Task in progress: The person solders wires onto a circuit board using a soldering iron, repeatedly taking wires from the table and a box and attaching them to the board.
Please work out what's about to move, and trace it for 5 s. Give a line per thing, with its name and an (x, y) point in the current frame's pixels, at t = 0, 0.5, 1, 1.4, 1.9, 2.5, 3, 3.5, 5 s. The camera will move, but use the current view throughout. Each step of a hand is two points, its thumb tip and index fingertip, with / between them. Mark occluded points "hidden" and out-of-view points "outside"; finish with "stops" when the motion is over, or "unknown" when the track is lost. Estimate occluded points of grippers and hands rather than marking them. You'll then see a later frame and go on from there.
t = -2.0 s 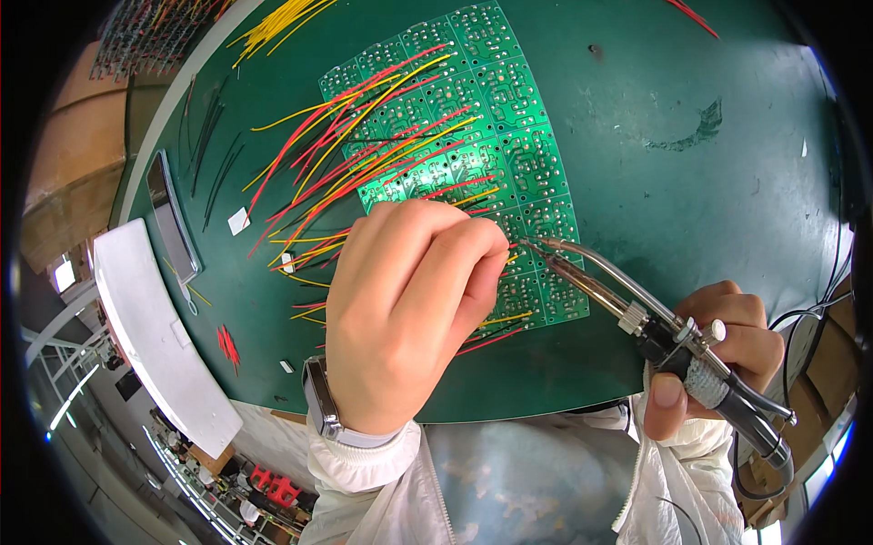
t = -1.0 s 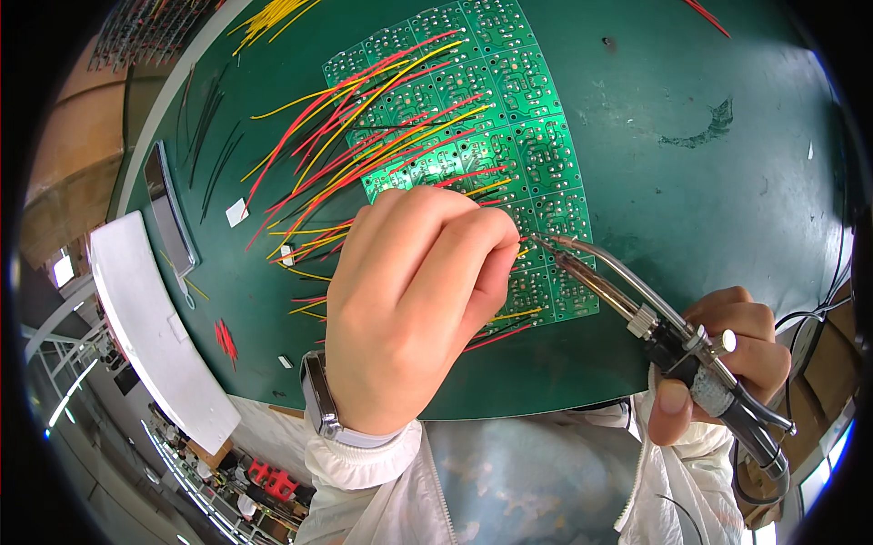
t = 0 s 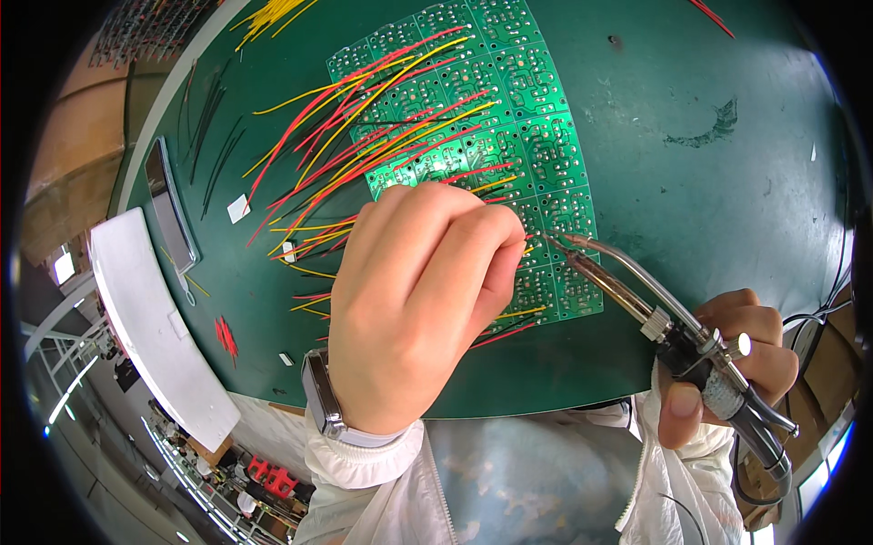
soldering iron with solder feed tube: (681, 349) (695, 394) (696, 423) (689, 436) (689, 387) (671, 373) (672, 375) (666, 373) (669, 387)
long red wire: (529, 237) hidden hidden hidden (401, 246) stops
long red wire: hidden hidden (723, 27) (651, 147) (508, 314) (526, 284) (529, 282) (530, 282) (532, 291)
left hand: (481, 240)/(493, 228) (470, 220)/(494, 175) (715, 16)/(705, 4) (762, 19)/(755, 6) (483, 324)/(490, 315) (482, 294)/(494, 289) (486, 295)/(501, 288) stops
right hand: (647, 393)/(728, 354) (654, 416)/(707, 381) (651, 390)/(684, 383) (641, 408)/(686, 408) (658, 408)/(715, 379) (650, 414)/(715, 372) (644, 418)/(718, 375) (646, 423)/(713, 372) (641, 429)/(714, 395)

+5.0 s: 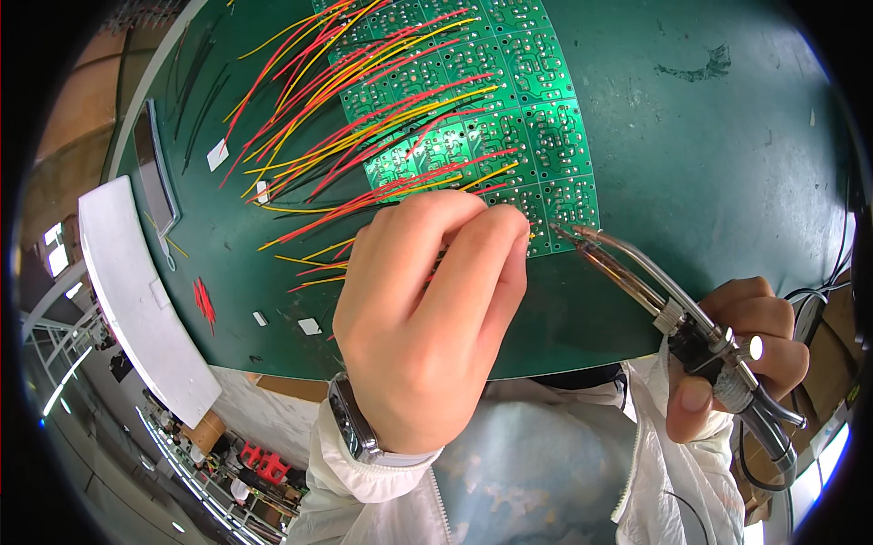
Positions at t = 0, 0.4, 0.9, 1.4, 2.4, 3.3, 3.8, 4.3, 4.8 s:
soldering iron with solder feed tube: (690, 341) (752, 276) (735, 203) (729, 181) hidden (735, 106) (721, 140) (698, 136) (692, 134)
long red wire: (531, 234) (350, 325) (409, 327) (471, 327) stops
short red wire: hidden hidden hidden (216, 269) (213, 277) (479, 30) (458, 46) (448, 52) (449, 52)
left hand: (483, 237)/(499, 221) (492, 240)/(504, 226) (469, 303)/(461, 295) (218, 280)/(211, 279) (217, 290)/(212, 291) (446, 42)/(441, 29) (451, 51)/(454, 31) stops
right hand: (662, 389)/(739, 350) (735, 318)/(793, 289) (720, 228)/(763, 217) (713, 201)/(749, 195) unknown

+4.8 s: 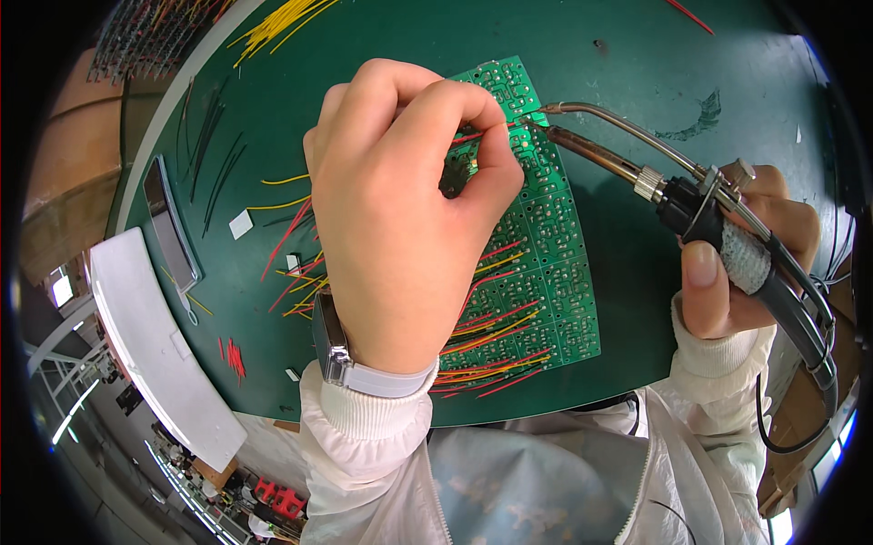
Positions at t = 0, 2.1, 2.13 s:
soldering iron with solder feed tube: (686, 208) (705, 215) (708, 214)
short red wire: (469, 136) (485, 123) (474, 132)
right hand: (672, 252)/(737, 203) (692, 257)/(759, 208) (696, 255)/(762, 207)

